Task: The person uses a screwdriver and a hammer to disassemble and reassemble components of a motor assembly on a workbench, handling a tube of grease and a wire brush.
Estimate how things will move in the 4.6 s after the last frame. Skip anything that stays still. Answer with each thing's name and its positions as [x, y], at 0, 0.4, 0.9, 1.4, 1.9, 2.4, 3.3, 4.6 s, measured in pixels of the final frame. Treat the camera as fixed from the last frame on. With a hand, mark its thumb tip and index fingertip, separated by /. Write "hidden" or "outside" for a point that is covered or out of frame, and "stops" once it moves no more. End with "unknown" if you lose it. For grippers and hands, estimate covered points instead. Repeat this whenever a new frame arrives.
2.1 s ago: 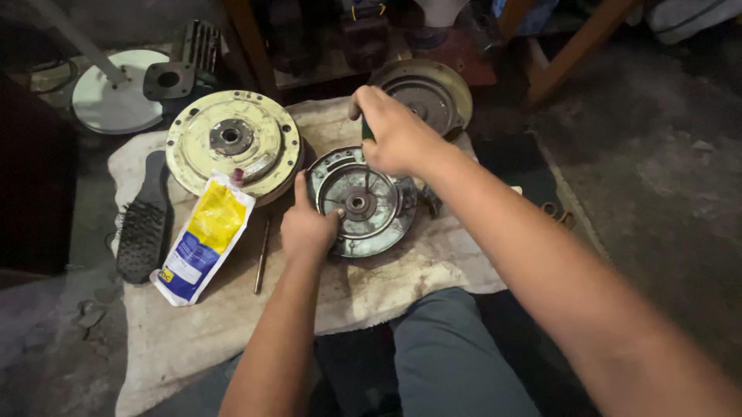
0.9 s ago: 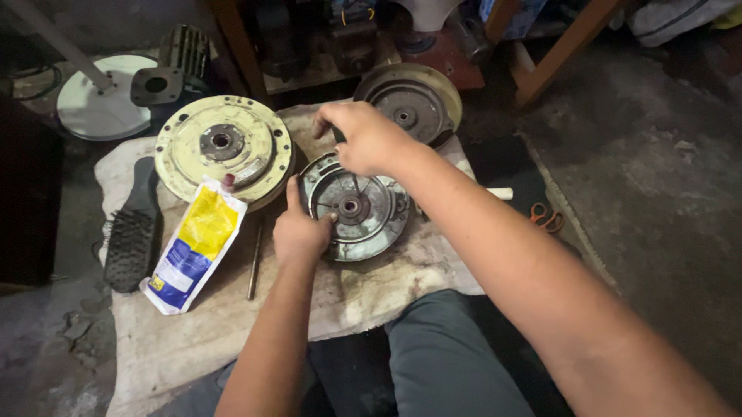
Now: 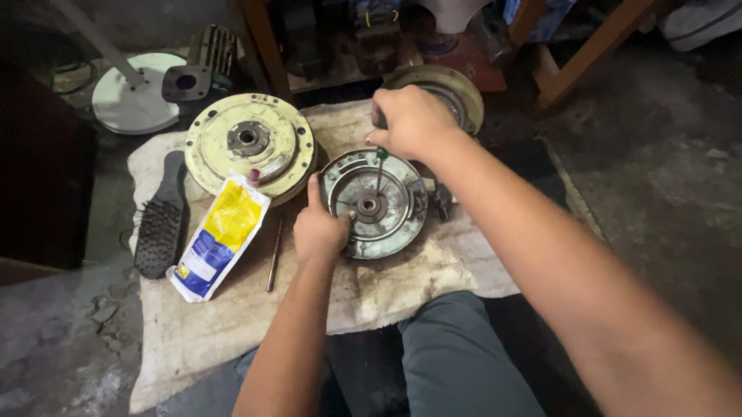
green-handled screwdriver: [381, 152] [378, 151] [360, 158] [364, 153] [372, 161] [370, 162] [389, 166] [421, 178]
right hand: [371, 145]/[378, 120] [371, 151]/[376, 123] [345, 90]/[345, 128] [347, 113]/[351, 131] [364, 89]/[367, 121] [361, 101]/[370, 127] [390, 121]/[396, 152] [436, 178]/[444, 170]

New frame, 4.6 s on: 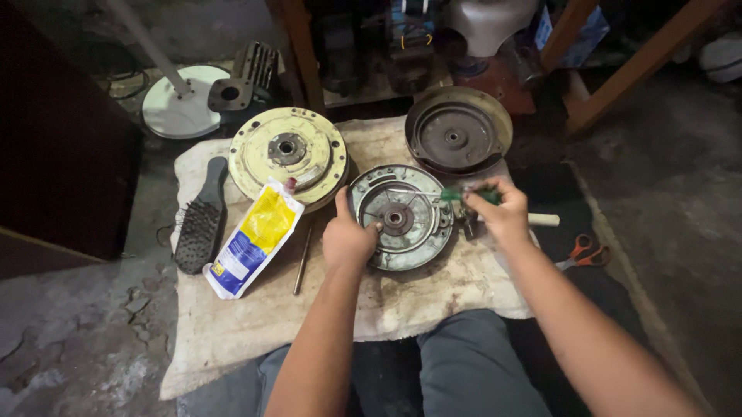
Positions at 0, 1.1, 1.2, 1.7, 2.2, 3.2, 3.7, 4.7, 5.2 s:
green-handled screwdriver: [452, 196] [423, 179] [422, 179] [425, 180] [430, 177] [433, 168] [436, 169] [415, 195] [436, 167]
large gray metal clutch disc: [398, 218] [397, 221] [396, 222] [397, 221] [402, 219] [404, 184] [388, 232] [385, 240] [397, 215]
left hand: [379, 227]/[342, 188] [381, 229]/[339, 187] [381, 231]/[340, 188] [382, 229]/[339, 187] [383, 229]/[343, 187] [398, 196]/[419, 158] [386, 275]/[399, 263] [384, 246]/[324, 213] [373, 167]/[359, 169]
right hand: [467, 196]/[475, 189] [431, 204]/[435, 182] [431, 202]/[437, 180] [431, 198]/[434, 179] [439, 191]/[440, 174] [443, 190]/[448, 175] [444, 193]/[450, 176] [431, 210]/[434, 193] [444, 187]/[450, 173]

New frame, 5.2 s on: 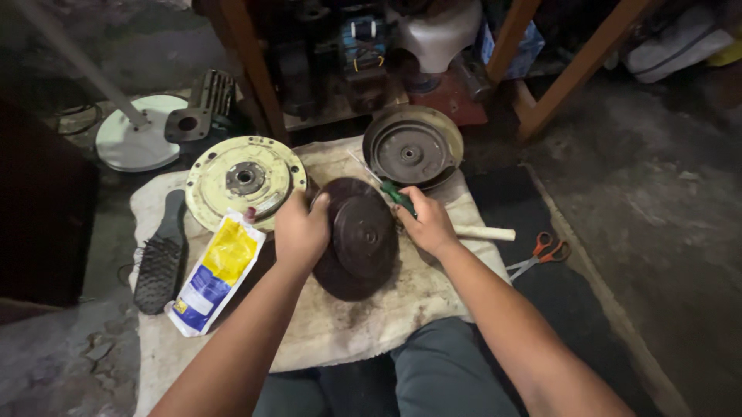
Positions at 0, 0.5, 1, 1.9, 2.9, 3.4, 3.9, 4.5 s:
large gray metal clutch disc: [354, 239] [341, 203] [337, 202] [337, 200] [338, 200] [339, 200] [338, 200] [330, 206]
left hand: [325, 196]/[313, 198] [350, 167]/[333, 153] [342, 165]/[323, 160] [345, 165]/[326, 159] [346, 163]/[329, 156] [344, 164]/[327, 160] [345, 164]/[327, 160] [334, 174]/[317, 168]

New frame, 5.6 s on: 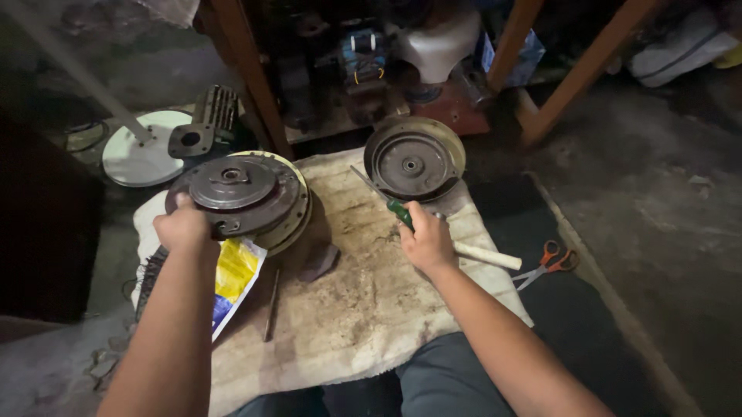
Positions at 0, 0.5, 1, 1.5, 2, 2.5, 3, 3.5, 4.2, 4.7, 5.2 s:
green-handled screwdriver: [391, 203] [390, 205] [388, 203] [387, 204] [385, 206] [385, 205] [383, 210] [384, 210] [382, 210] [371, 238] [372, 241]
large gray metal clutch disc: [233, 193] [253, 196] [248, 196] [257, 207] [257, 207] [257, 207] [260, 207] [243, 199] stops
yellow and blue grease pouch: [230, 284] [230, 284] [222, 290] [222, 294] [219, 290] [234, 300] [241, 316] stops
left hand: [186, 192]/[175, 208] [215, 208]/[194, 192] [266, 284]/[199, 230] [229, 307]/[232, 253] [217, 303]/[228, 257] [238, 335]/[269, 261] [290, 286]/[299, 212] [283, 243]/[266, 186] [320, 263]/[310, 238] [320, 257]/[318, 259] [329, 268]/[319, 265]
right hand: [401, 222]/[404, 209] [399, 222]/[402, 207] [398, 221]/[401, 207] [398, 222]/[399, 207] [397, 223]/[398, 208] [397, 221]/[398, 208] [396, 225]/[396, 210] [397, 228]/[399, 213] [395, 227]/[399, 213] [387, 241]/[388, 226] [413, 205]/[411, 192]

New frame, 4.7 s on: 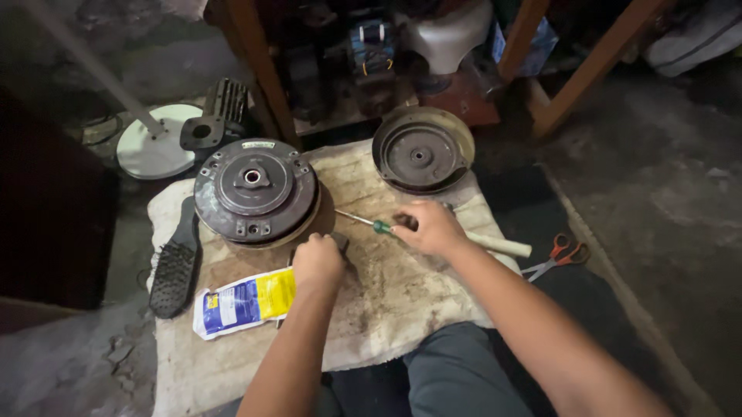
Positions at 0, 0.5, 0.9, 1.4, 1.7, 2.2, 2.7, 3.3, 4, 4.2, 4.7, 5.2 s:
green-handled screwdriver: [379, 226] [380, 229] [380, 229] hidden hidden hidden hidden hidden [453, 228] [457, 150] [433, 166] [433, 166]
small dark round metal end cover: [421, 155] [418, 155] [416, 151] [371, 217] [384, 226] [386, 224] [379, 224] [371, 228] [385, 234] stops
left hand: [329, 244]/[327, 246] [338, 255]/[328, 252] [328, 248]/[324, 246] [340, 264]/[330, 250] [340, 264]/[330, 254] [331, 237]/[326, 246] [329, 237]/[322, 245] [330, 255]/[322, 251] [331, 240]/[328, 247] stops
right hand: [396, 228]/[397, 213] [422, 193]/[420, 180] [420, 163]/[424, 155] [371, 234]/[375, 225] [392, 271]/[394, 261] [426, 236]/[413, 195] [427, 243]/[425, 218] [402, 255]/[413, 214] [466, 202]/[464, 183] [492, 142]/[499, 133] [430, 203]/[432, 191] [253, 205]/[262, 150]

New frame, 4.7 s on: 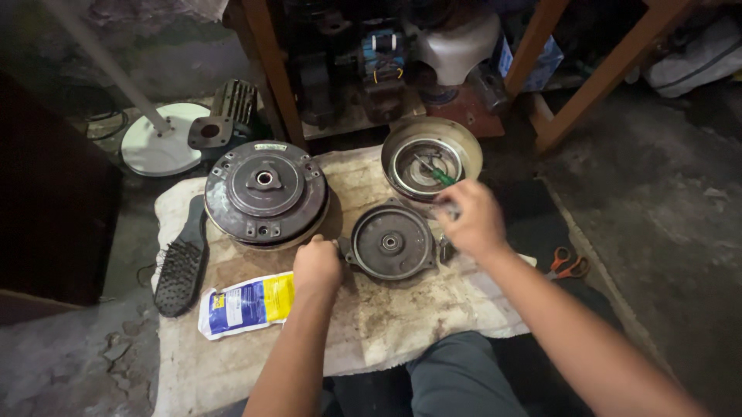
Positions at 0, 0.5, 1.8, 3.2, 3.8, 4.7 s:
large gray metal clutch disc: [265, 190] [257, 192] [279, 192] [431, 143] [439, 153] [439, 153]
small gray piece of sandpaper: [343, 248] hidden hidden [340, 248] [340, 247] [375, 268]
left hand: [336, 244]/[332, 254] [338, 248]/[337, 243] [327, 250]/[329, 255] [336, 246]/[330, 259] [338, 244]/[331, 255] [377, 289]/[378, 272]
right hand: [440, 212]/[442, 201] [265, 209]/[276, 155] [306, 164]/[330, 158] [488, 121]/[476, 125] [445, 179]/[448, 160] [423, 241]/[420, 228]

